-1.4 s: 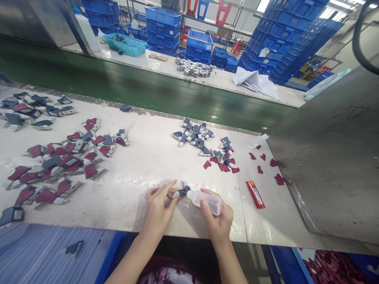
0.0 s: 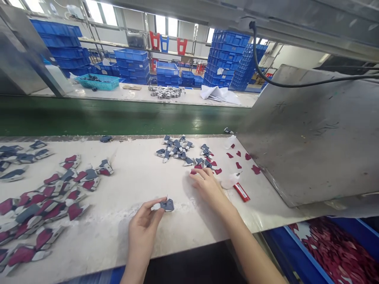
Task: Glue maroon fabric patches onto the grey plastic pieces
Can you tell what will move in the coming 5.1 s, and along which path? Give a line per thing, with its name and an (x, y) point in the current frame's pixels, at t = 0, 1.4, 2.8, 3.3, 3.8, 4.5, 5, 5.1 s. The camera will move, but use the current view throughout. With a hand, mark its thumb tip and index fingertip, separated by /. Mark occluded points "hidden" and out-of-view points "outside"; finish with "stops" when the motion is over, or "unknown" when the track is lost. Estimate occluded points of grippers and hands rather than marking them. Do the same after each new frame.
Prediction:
grey and white plastic piece: (165, 205) (177, 225) (176, 232) (169, 227) (170, 226) (169, 219) (175, 232) (174, 229)
maroon fabric patch: (194, 171) (179, 216) hidden hidden (177, 220) (171, 211) (173, 222) (173, 221)
left hand: (162, 206)/(162, 202) (178, 218)/(173, 213) (174, 230)/(172, 223) (173, 231)/(170, 222) (174, 222)/(171, 215) (166, 213)/(166, 209) (178, 220)/(180, 217) (178, 219)/(181, 218)
right hand: (196, 182)/(187, 177) (185, 209)/(185, 207) (182, 221)/(174, 213) (175, 218)/(171, 215) (179, 213)/(174, 210) (182, 215)/(177, 201) (178, 227)/(179, 221) (179, 223)/(178, 220)

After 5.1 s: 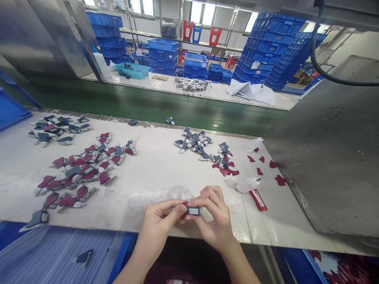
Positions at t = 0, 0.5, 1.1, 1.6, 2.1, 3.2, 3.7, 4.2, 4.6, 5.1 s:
translucent glue bottle: (248, 185) (248, 185) (248, 185) (248, 185) (248, 185) (238, 205) (258, 211) (238, 205) (228, 201) (229, 201)
grey and white plastic piece: (191, 210) (194, 186) (202, 189) (161, 187) (166, 185) stops
maroon fabric patch: (185, 205) (194, 182) hidden hidden (166, 185) stops
grey and white plastic piece: (170, 121) (162, 117) (155, 114) (128, 161) (186, 230) (198, 193) (202, 190) (198, 193) stops
left hand: (189, 205)/(191, 206) (163, 117)/(159, 117) (160, 117)/(158, 114) (145, 160)/(130, 160) (195, 227)/(190, 225) (168, 205)/(170, 189) (194, 194)/(209, 193) (194, 196)/(197, 188) stops
right hand: (189, 210)/(189, 206) (192, 189)/(196, 180) (204, 187)/(203, 186) (160, 188)/(158, 187) (220, 202)/(224, 190) (229, 200)/(230, 189) (250, 205)/(247, 199) (229, 200)/(230, 198) (220, 196)/(220, 194) (222, 195)/(222, 194)

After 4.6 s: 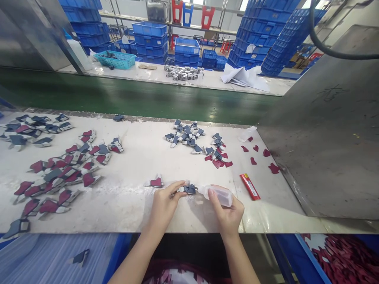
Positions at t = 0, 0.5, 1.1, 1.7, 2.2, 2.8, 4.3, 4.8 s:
translucent glue bottle: (219, 195) (220, 195) (223, 198) (213, 194) (220, 196) (220, 178) (199, 173) (199, 173)
maroon fabric patch: (208, 158) (208, 158) (208, 158) (208, 158) (208, 158) (208, 158) (187, 197) (187, 200)
left hand: (183, 191)/(186, 183) (183, 191)/(186, 183) (182, 192)/(185, 183) (182, 192)/(186, 183) (182, 192)/(186, 183) (183, 192)/(184, 185) (183, 199)/(182, 191) (181, 199)/(179, 192)
right hand: (210, 190)/(211, 189) (213, 189)/(213, 188) (215, 192)/(214, 192) (204, 191)/(205, 188) (212, 191)/(212, 195) (215, 179)/(224, 170) (191, 198)/(191, 196) (193, 202)/(190, 189)

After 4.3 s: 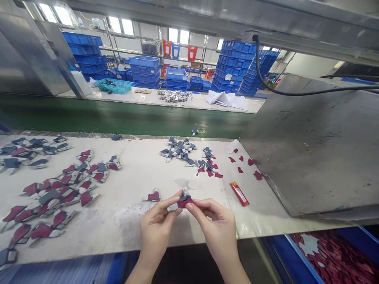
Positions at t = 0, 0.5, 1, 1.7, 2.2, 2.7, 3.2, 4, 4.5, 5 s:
grey and white plastic piece: (182, 200) (184, 202) (181, 204) (181, 204) (179, 209) (173, 206) (164, 202) (128, 185) (124, 185) (124, 185)
maroon fabric patch: (185, 204) (185, 207) (184, 209) (183, 205) (177, 204) (171, 202) (166, 201) (128, 185) (125, 185) (125, 185)
grey and white plastic piece: (195, 132) (195, 132) (195, 132) (195, 132) (195, 132) (195, 132) (195, 132) (195, 132) (133, 117) hidden
crumpled white tissue: (233, 145) (233, 145) (233, 145) (233, 145) (233, 145) (233, 145) (233, 145) (233, 145) (237, 143) (240, 141)
left hand: (182, 206)/(180, 199) (180, 206)/(177, 201) (182, 207)/(178, 203) (177, 210)/(183, 197) (176, 208)/(178, 201) (171, 204)/(175, 198) (159, 205)/(163, 197) (120, 199)/(132, 188) (132, 127)/(128, 123) (181, 118)/(178, 116)
right hand: (188, 204)/(188, 204) (190, 208)/(187, 196) (189, 207)/(184, 197) (185, 199)/(180, 200) (178, 212)/(178, 203) (173, 207)/(175, 203) (182, 204)/(184, 191) (224, 130)/(224, 126) (237, 135)/(235, 124) (238, 142)/(246, 137)

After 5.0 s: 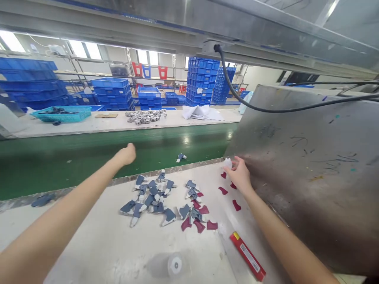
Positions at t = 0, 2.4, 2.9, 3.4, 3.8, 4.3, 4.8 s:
translucent glue bottle: (175, 265) (175, 265) (175, 265) (175, 265) (175, 265) (195, 269) outside
handful of maroon fabric patches: hidden hidden hidden outside (204, 241) (208, 241) (208, 241)
grey and white plastic piece: hidden hidden hidden (158, 234) (157, 233) outside outside
left hand: (151, 149)/(148, 146) outside/(159, 263) outside/(165, 258) (138, 266)/(151, 239) (157, 234)/(159, 228) outside outside

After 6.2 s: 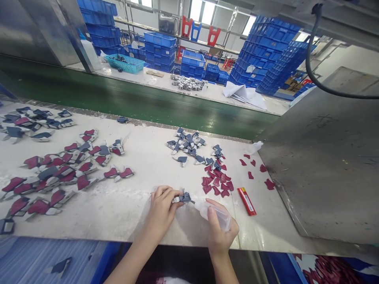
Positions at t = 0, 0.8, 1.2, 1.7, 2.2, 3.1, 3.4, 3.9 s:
translucent glue bottle: (216, 215) (205, 209) (207, 210) (216, 211) (238, 200) (252, 206) stops
grey and white plastic piece: (183, 197) (182, 198) (182, 199) (183, 199) (183, 197) (178, 190) (182, 193) (182, 194)
maroon fabric patch: hidden hidden hidden hidden (207, 188) (207, 184) (196, 194) (185, 199)
left hand: (179, 201)/(183, 197) (177, 201)/(183, 198) (177, 201)/(183, 198) (180, 201)/(183, 197) (181, 201)/(183, 197) (177, 195)/(176, 188) (182, 198)/(180, 185) (182, 202)/(180, 188)
right hand: (209, 207)/(206, 203) (199, 203)/(198, 198) (203, 204)/(199, 201) (210, 204)/(207, 203) (235, 203)/(246, 196) (209, 187)/(206, 183) (204, 196)/(196, 193) (193, 201)/(189, 197)

